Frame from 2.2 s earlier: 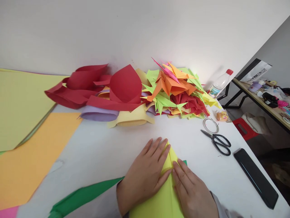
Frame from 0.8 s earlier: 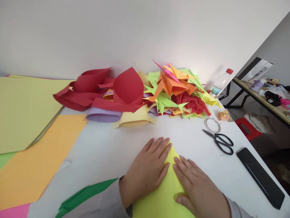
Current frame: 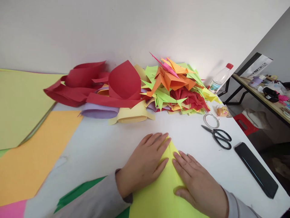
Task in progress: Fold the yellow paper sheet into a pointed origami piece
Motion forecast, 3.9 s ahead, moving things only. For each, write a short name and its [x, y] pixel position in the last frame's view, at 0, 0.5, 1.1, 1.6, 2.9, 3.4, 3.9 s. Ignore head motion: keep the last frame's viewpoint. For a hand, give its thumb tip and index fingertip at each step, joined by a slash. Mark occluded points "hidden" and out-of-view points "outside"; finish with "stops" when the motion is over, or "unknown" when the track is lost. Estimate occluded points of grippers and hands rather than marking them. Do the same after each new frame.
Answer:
yellow folded paper sheet: [162, 194] [163, 198] [164, 203] [164, 204] [164, 203] [164, 204] [164, 206]
left hand: [167, 157]/[171, 141] [169, 157]/[172, 142] [173, 165]/[172, 142] [174, 170]/[172, 142] [173, 169]/[172, 143] [174, 169]/[171, 141] [173, 167]/[171, 141]
right hand: [177, 188]/[171, 163] [177, 189]/[170, 163] [174, 193]/[170, 164] [172, 197]/[170, 163] unknown

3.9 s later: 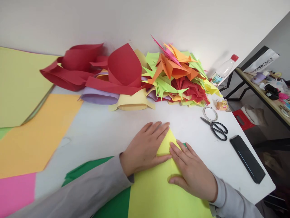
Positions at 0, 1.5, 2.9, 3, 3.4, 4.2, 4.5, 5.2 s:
left hand: [171, 153]/[170, 130] [172, 153]/[170, 131] [173, 158]/[169, 130] stops

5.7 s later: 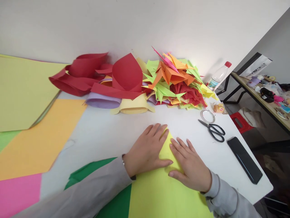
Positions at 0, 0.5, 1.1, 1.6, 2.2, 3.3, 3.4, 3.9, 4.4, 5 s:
left hand: [171, 160]/[168, 133] [172, 161]/[168, 132] [172, 160]/[168, 132] [172, 161]/[168, 132] [172, 161]/[168, 133] [171, 160]/[167, 139] [171, 161]/[167, 139] [172, 161]/[167, 138] stops
right hand: [167, 174]/[168, 146] [171, 170]/[169, 146] [166, 138]/[166, 126] [164, 141]/[166, 126] [166, 137]/[166, 127] [165, 141]/[166, 127] [165, 141]/[166, 128] [166, 140]/[167, 130] [166, 140]/[167, 130] [167, 140]/[166, 127]

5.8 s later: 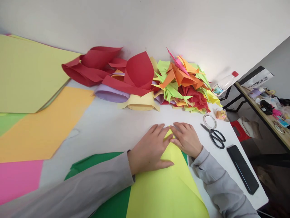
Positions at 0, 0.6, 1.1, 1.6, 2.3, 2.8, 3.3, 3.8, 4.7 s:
yellow folded paper sheet: [162, 184] [162, 186] [163, 188] [163, 189] [163, 190] [164, 192] [162, 179] [158, 172] [158, 165]
left hand: [173, 162]/[170, 140] [173, 162]/[170, 138] [172, 162]/[172, 137] [172, 162]/[172, 136] [173, 162]/[172, 135] [173, 162]/[172, 134] [169, 148]/[169, 124] [167, 142]/[167, 119] [166, 139]/[165, 115]
right hand: [168, 141]/[169, 127] [170, 140]/[170, 129] [170, 143]/[171, 133] [171, 143]/[172, 134] [170, 152]/[173, 138] [176, 168]/[178, 151] [174, 152]/[175, 140] [173, 149]/[174, 137] [185, 165]/[180, 149]

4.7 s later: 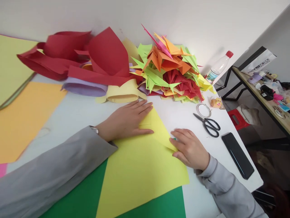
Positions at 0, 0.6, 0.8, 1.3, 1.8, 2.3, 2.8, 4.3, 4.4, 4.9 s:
yellow folded paper sheet: [143, 159] [143, 154] [142, 154] [142, 153] [141, 154] [143, 154] [143, 156] [143, 162] stops
right hand: [172, 157]/[169, 141] [178, 147]/[170, 142] [179, 148]/[171, 144] [180, 154]/[178, 156] [185, 160]/[188, 164] [176, 147]/[169, 139] [179, 156]/[177, 157] [152, 124]/[157, 110] [152, 122]/[157, 109] [150, 124]/[157, 112]

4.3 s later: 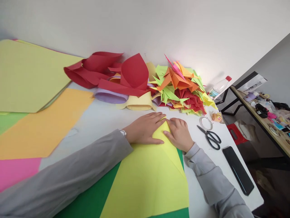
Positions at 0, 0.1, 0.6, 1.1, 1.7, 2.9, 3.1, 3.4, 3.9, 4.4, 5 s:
yellow folded paper sheet: [151, 169] [152, 169] [151, 169] [152, 169] [151, 169] [150, 169] [151, 168] [152, 168] [152, 167] [161, 171] [162, 168]
left hand: [163, 142]/[166, 120] [163, 142]/[166, 120] [164, 142]/[167, 120] [164, 142]/[166, 119] [164, 142]/[166, 119] [164, 142]/[166, 119] [164, 142]/[166, 119] [164, 142]/[167, 120] [160, 125]/[160, 120] [158, 136]/[151, 134] [164, 137]/[162, 132]
right hand: [162, 132]/[166, 120] [162, 131]/[166, 119] [160, 133]/[166, 122] [168, 142]/[169, 133] [181, 157]/[177, 159] [189, 183]/[190, 188] [183, 161]/[179, 162] [176, 151]/[173, 142] [163, 130]/[164, 120] [163, 134]/[164, 126] [164, 129]/[164, 125]

